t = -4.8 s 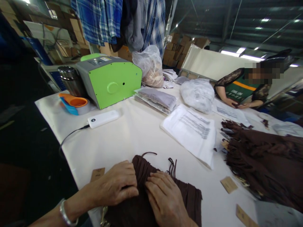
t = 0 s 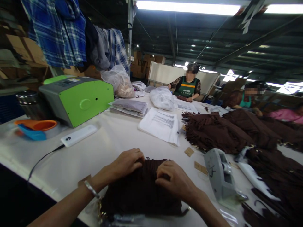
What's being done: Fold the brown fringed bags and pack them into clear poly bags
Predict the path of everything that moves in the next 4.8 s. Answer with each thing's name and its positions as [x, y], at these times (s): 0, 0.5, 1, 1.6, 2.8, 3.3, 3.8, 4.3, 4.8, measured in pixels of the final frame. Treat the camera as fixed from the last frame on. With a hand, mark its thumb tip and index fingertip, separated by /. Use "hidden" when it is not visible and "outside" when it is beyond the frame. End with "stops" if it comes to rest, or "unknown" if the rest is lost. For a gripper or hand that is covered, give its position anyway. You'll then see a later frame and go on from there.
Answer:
brown fringed bag: [143, 188] [141, 187] [143, 190] [142, 184] [150, 176] stops
brown cardboard hang tag: [85, 182] [85, 182] [85, 182] [85, 182] [85, 182] [85, 182] [85, 182] [85, 190] [86, 188]
left hand: [140, 166]/[144, 166] [149, 177]/[149, 179] [142, 159]/[143, 151] [130, 201]/[138, 190] [133, 196]/[139, 174] [130, 217]/[140, 189] [133, 204]/[136, 171] [83, 187]/[85, 180] [88, 178]/[88, 175]
right hand: [157, 182]/[158, 182] [151, 181]/[152, 185] [160, 156]/[159, 148] [151, 208]/[143, 192] [152, 220]/[151, 184] [154, 222]/[153, 182] [145, 207]/[151, 171] [133, 214]/[136, 177] [140, 191]/[138, 172]

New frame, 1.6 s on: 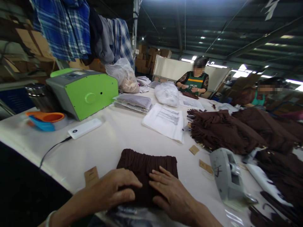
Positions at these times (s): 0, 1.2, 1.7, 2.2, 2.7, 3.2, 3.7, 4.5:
brown fringed bag: [146, 178] [154, 172] stops
brown cardboard hang tag: [91, 176] [91, 176] [91, 176] [91, 176] [91, 180] [92, 178] [129, 159] hidden
left hand: [134, 195]/[141, 185] [136, 189]/[143, 168] [133, 208]/[144, 183] [137, 197]/[140, 166] [89, 177]/[91, 170] [94, 170]/[94, 167] [131, 156]/[133, 159] [138, 152]/[141, 142]
right hand: [154, 203]/[147, 186] [155, 213]/[155, 180] [157, 216]/[157, 178] [148, 201]/[155, 167] [136, 207]/[139, 171] [144, 185]/[142, 166] [144, 188]/[140, 166] [142, 187]/[144, 164]

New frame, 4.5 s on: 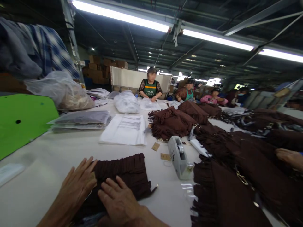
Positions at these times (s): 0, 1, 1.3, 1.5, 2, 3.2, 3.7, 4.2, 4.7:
brown fringed bag: [116, 184] [116, 184] [116, 184] [116, 184] [116, 184] [116, 184] [116, 184] [116, 184] [111, 180]
small translucent plastic sheet: hidden hidden hidden hidden hidden [118, 179] [110, 180] [114, 180] [114, 180]
left hand: [93, 181]/[96, 166] outside outside unknown
right hand: [97, 224]/[98, 192] outside unknown

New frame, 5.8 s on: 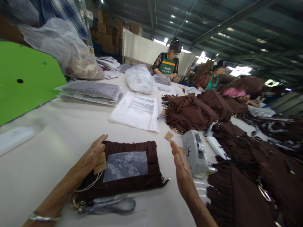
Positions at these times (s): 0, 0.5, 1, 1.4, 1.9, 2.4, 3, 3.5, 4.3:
brown fringed bag: [123, 168] [122, 169] [120, 171] [120, 171] [120, 172] [123, 144] stops
left hand: [103, 144]/[106, 135] [104, 145]/[107, 136] [105, 145]/[108, 137] [105, 145]/[108, 137] [98, 145]/[100, 134] [110, 131]/[108, 120] [127, 121]/[128, 122] [137, 125]/[138, 119] [137, 121]/[138, 121]
right hand: [175, 155]/[172, 145] [155, 155]/[160, 144] [154, 184]/[149, 181] [148, 179]/[144, 177] [160, 160]/[158, 156] [150, 143]/[148, 136] [145, 128]/[142, 129] [145, 125]/[144, 126] [142, 123]/[143, 123]

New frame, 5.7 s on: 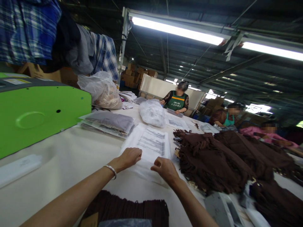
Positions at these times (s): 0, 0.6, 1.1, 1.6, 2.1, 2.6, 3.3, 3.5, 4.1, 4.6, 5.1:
left hand: [138, 157]/[139, 159] [141, 155]/[141, 155] [140, 154]/[140, 155] [144, 158]/[143, 156] [152, 154]/[152, 152] [120, 143]/[121, 145] [158, 162]/[156, 167] [156, 163]/[154, 167] [157, 169]/[155, 173] [158, 173]/[158, 172] [151, 171]/[152, 173]
right hand: [154, 166]/[155, 165] [150, 160]/[147, 162] [157, 168]/[154, 167] [159, 167]/[156, 168] [161, 162]/[160, 159] [176, 167]/[176, 171] [158, 170]/[159, 173] [160, 171]/[162, 174] [158, 172]/[163, 175] [159, 174]/[160, 177] [163, 165]/[165, 170]

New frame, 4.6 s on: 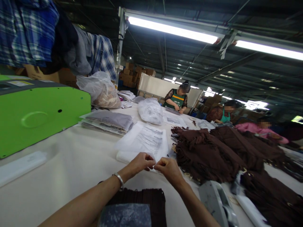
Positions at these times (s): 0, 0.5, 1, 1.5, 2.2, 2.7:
clear poly bag: [143, 143] [144, 145] [144, 144] [147, 146] [147, 149] [151, 132]
left hand: [155, 165]/[155, 165] [149, 164]/[150, 166] [154, 155]/[155, 154] [136, 147]/[137, 148] [123, 147]/[125, 151] unknown
right hand: [156, 166]/[157, 169] [160, 158]/[161, 163] [160, 158]/[161, 160] [165, 163]/[162, 162] [175, 172]/[171, 171] [176, 147]/[179, 143]

